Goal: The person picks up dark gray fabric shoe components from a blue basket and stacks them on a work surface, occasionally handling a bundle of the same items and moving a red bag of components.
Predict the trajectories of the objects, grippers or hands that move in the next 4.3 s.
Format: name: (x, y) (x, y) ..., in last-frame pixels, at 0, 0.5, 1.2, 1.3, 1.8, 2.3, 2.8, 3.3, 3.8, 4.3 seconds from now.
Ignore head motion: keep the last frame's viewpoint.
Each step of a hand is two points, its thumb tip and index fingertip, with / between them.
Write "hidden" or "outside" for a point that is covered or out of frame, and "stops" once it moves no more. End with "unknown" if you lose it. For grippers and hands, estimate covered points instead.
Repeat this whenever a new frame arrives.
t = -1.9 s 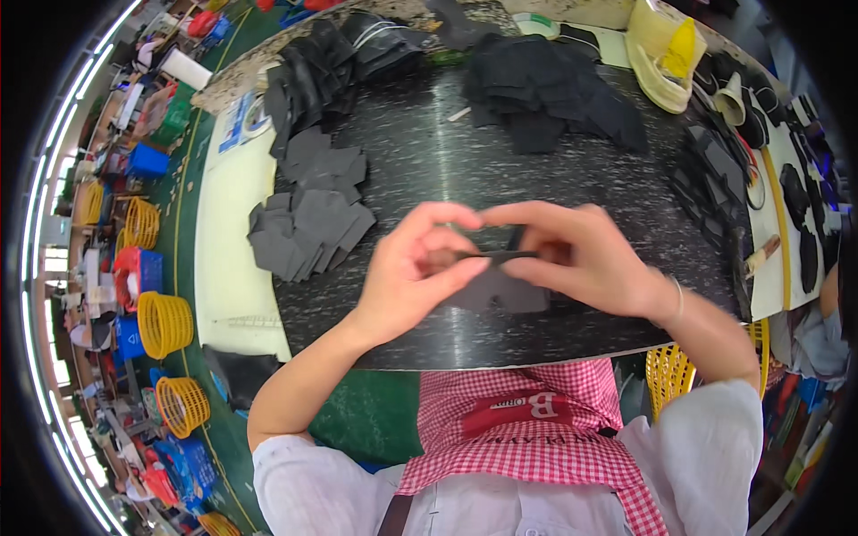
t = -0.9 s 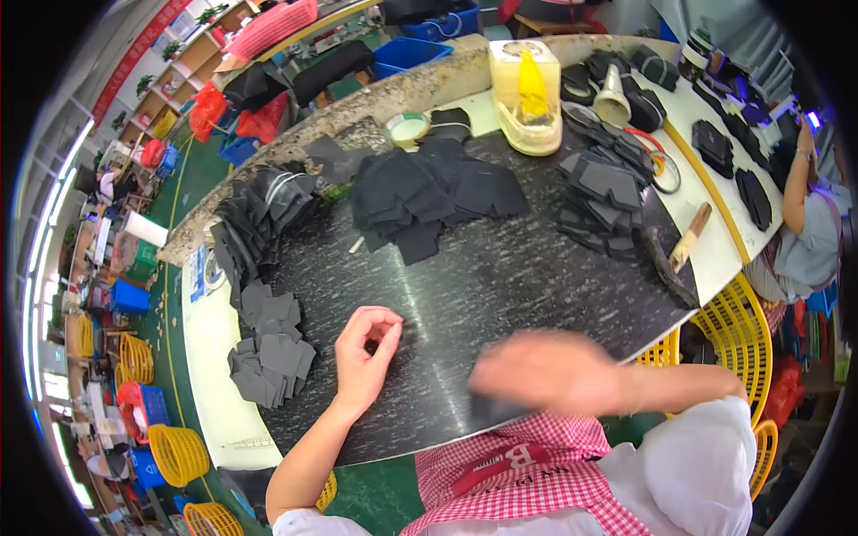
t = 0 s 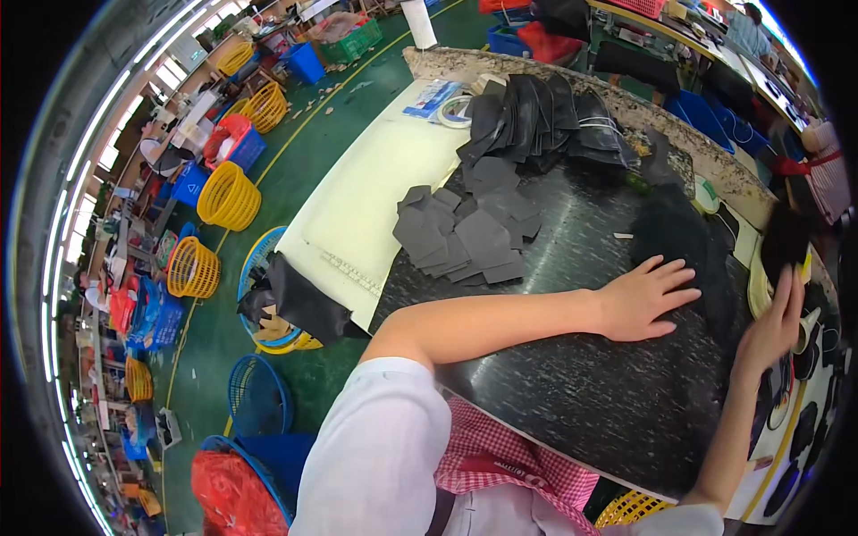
black fabric piece: (786, 241) (614, 377) stops
gray notched fabric piece: hidden hidden (604, 301) (638, 304) (602, 297) (581, 291) (578, 269) (521, 194) (558, 361) (610, 382)
bunch of gray fabric pieces: hidden hidden hidden hidden (598, 355) (562, 334) (561, 311) (600, 331) (566, 225) (566, 225)
left hand: (662, 331)/(692, 298) (449, 224)/(435, 185) (553, 313)/(588, 264) (542, 307)/(572, 269) (589, 277)/(602, 290) (579, 272)/(594, 291) (578, 258)/(583, 285) (496, 162)/(524, 183) (554, 374)/(559, 336) (576, 392)/(609, 352)
right hand: (726, 288)/(727, 276) (508, 246)/(490, 224) (642, 291)/(642, 290) (670, 302)/(673, 291) (613, 291)/(620, 257) (587, 335)/(590, 322) (576, 352)/(578, 344) (620, 288)/(624, 281) (577, 338)/(563, 342) (620, 387)/(634, 354)

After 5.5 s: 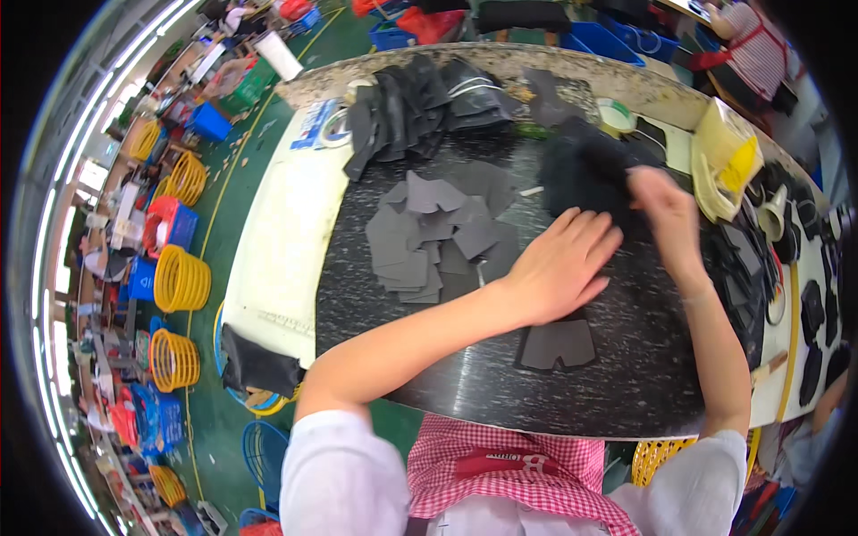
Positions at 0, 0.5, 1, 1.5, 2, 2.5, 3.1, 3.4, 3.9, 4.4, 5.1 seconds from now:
black fabric piece: (610, 161) (560, 302) (560, 302) (560, 302) hidden hidden hidden hidden hidden hidden hidden
black fabric piece: hidden hidden hidden hidden (634, 152) (553, 318) (553, 318) (553, 318) (553, 318) (553, 318) hidden
gray notched fabric piece: hidden hidden hidden hidden hidden hidden (466, 243) (553, 242) (560, 322) (560, 313) hidden
left hand: (590, 290)/(609, 249) (429, 190)/(419, 156) (529, 336)/(539, 282) (531, 328)/(545, 301) (587, 263)/(599, 249) (477, 249)/(480, 214) (414, 237)/(431, 225) (462, 273)/(463, 239) (534, 314)/(543, 256) (533, 307)/(534, 287) (497, 250)/(494, 227)
right hand: (637, 190)/(632, 179) (473, 279)/(463, 249) (566, 335)/(559, 296) (594, 310)/(597, 304) (661, 196)/(659, 178) (527, 261)/(521, 250) (500, 258)/(494, 202) (562, 249)/(556, 233) (571, 310)/(568, 279) (581, 274)/(588, 255) (593, 346)/(587, 312)

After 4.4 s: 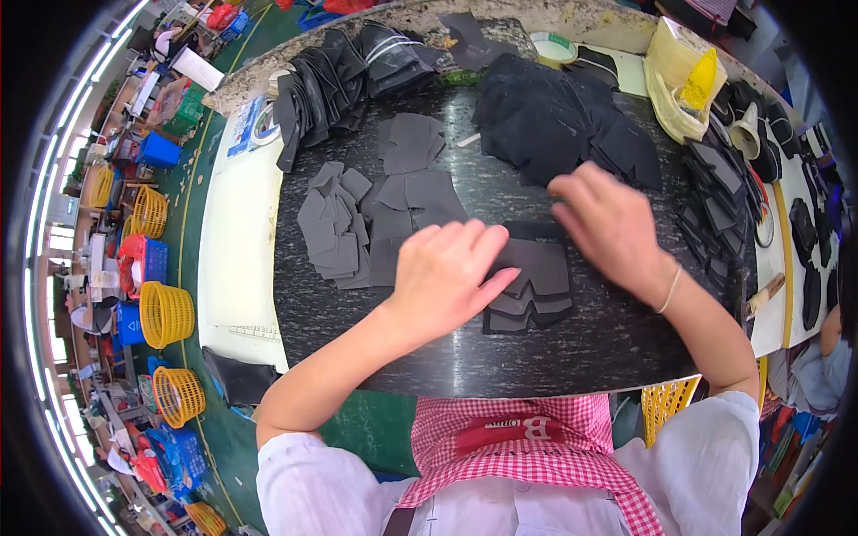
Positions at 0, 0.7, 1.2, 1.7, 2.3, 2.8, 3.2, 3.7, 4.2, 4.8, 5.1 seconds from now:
gray notched fabric piece: hidden hidden (456, 262) (522, 304) (566, 361) (530, 272) (527, 271) (525, 276) hidden hidden hidden
black fabric piece: hidden hidden hidden hidden hidden hidden hidden (596, 107) (544, 236) stops
gray notched fabric piece: hidden hidden hidden hidden hidden hidden hidden hidden (543, 211) (533, 271) (545, 272)
left hand: (503, 262)/(499, 241) (453, 208)/(444, 183) (438, 245)/(441, 234) (503, 289)/(518, 289) (510, 321)/(511, 248) (495, 275)/(502, 225) (475, 263)/(486, 239) (523, 177)/(538, 151) (512, 216)/(512, 161) (508, 270)/(525, 227) (506, 250)/(511, 234)
right hand: (552, 219)/(555, 196) (577, 297)/(563, 260) (475, 243)/(429, 213) (543, 311)/(530, 332) (548, 342)/(541, 275) (553, 276)/(550, 233) (557, 259)/(554, 225) (620, 122)/(610, 112) (562, 234)/(566, 173) (558, 275)/(563, 270) (541, 177)/(538, 159)

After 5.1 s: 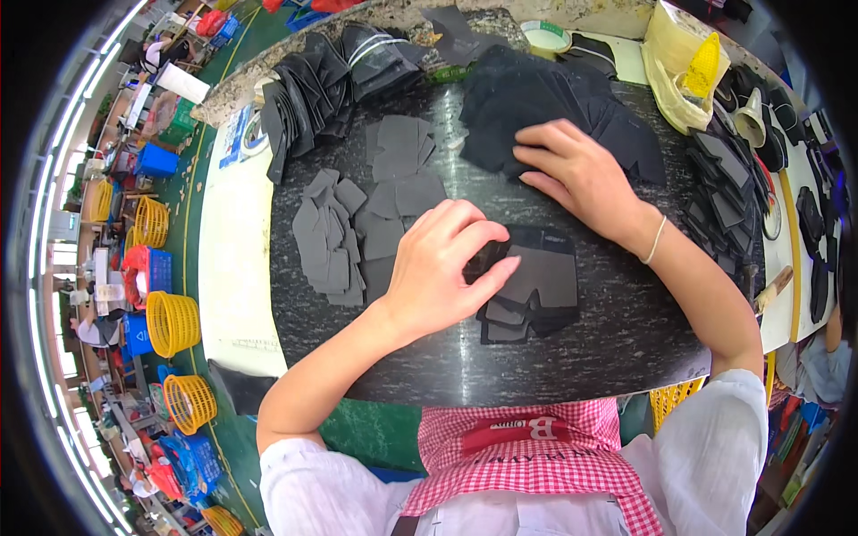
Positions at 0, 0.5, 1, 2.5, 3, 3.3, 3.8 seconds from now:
gray notched fabric piece: hidden hidden (424, 215) (516, 286) (687, 235) stops
black fabric piece: hidden hidden hidden hidden hidden (514, 173) (514, 288)
left hand: (499, 256)/(503, 239) (433, 189)/(440, 155) (402, 232)/(391, 148) (495, 292)/(502, 228) (512, 227)/(514, 201) (428, 210)/(424, 184) (393, 186)/(397, 171)
right hand: (532, 177)/(529, 158) (565, 308)/(555, 272) (440, 211)/(441, 196) (531, 306)/(540, 249) (542, 204)/(515, 163) (548, 236)/(528, 212) (416, 200)/(407, 155)

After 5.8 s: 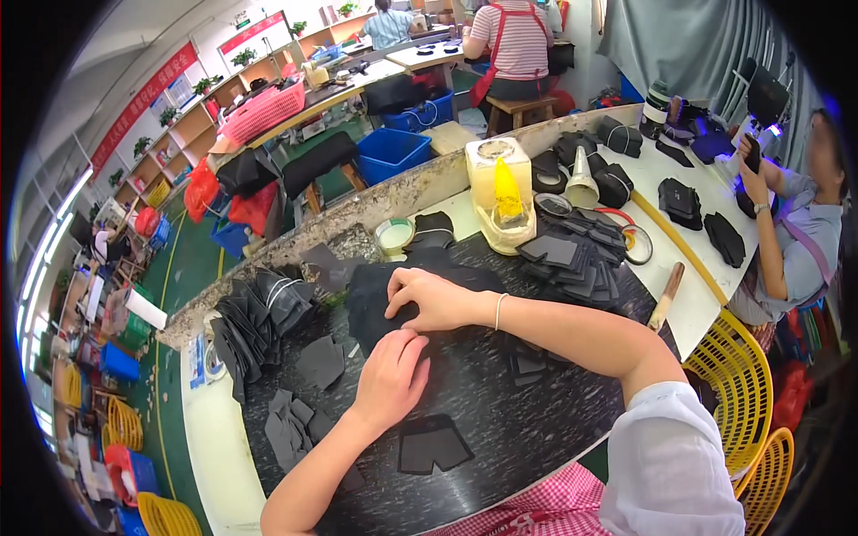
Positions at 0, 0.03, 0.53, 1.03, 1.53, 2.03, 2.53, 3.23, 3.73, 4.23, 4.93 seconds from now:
black fabric piece: (379, 308) (379, 306) (392, 368) (427, 437) (427, 437) (427, 437) (427, 437) (427, 437) (427, 437) (427, 437) hidden
gray notched fabric piece: hidden hidden hidden (337, 354) (325, 397) (219, 372) (321, 390) (395, 422) (447, 484) (435, 434) (439, 438)
left hand: (422, 369)/(421, 346) (421, 364)/(422, 341) (393, 355)/(392, 327) (342, 374)/(332, 354) (325, 388)/(332, 378) (211, 385)/(212, 372) (284, 411)/(291, 406) (389, 419)/(377, 407) (427, 490)/(416, 457) (422, 443)/(405, 405) (433, 383)/(424, 354)
right hand: (404, 328)/(392, 318) (404, 327)/(391, 317) (451, 395)/(435, 385) (356, 350)/(334, 337) (348, 393)/(321, 385) (365, 426)/(357, 408) (353, 383)/(356, 378) (440, 405)/(428, 390) (459, 475)/(444, 467) (451, 428)/(448, 419) (417, 311)/(405, 301)

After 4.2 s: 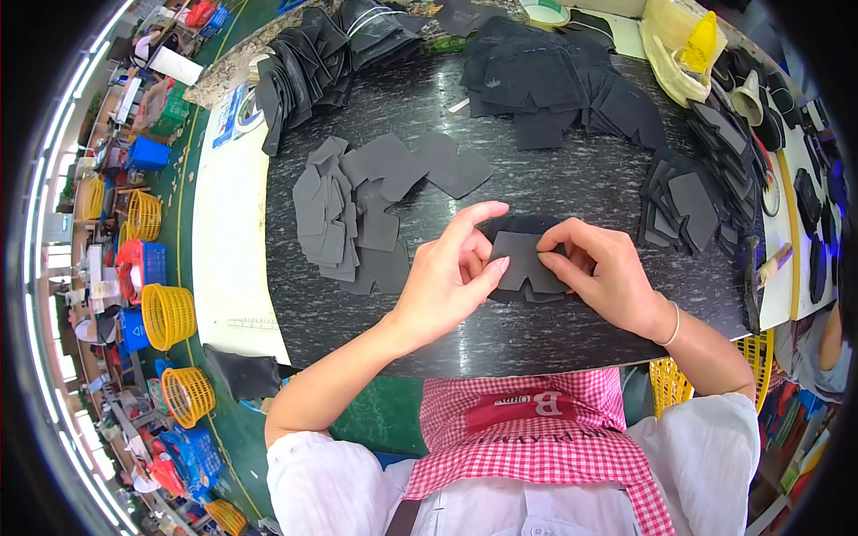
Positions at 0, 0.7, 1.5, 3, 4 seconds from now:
black fabric piece: hidden (540, 107) (527, 263) (527, 263) hidden
gray notched fabric piece: (453, 165) (453, 165) (431, 165) (526, 261) hidden
black fabric piece: hidden hidden hidden (588, 64) (536, 206)
gray notched fabric piece: hidden hidden hidden (383, 176) (538, 254)
left hand: (503, 267)/(502, 209) (550, 195)/(557, 154) (424, 201)/(416, 143) (540, 162)/(543, 124) (514, 244)/(521, 214)
right hand: (547, 262)/(548, 248) (555, 104)/(545, 85) (495, 214)/(477, 187) (606, 121)/(598, 98) (553, 245)/(550, 223)

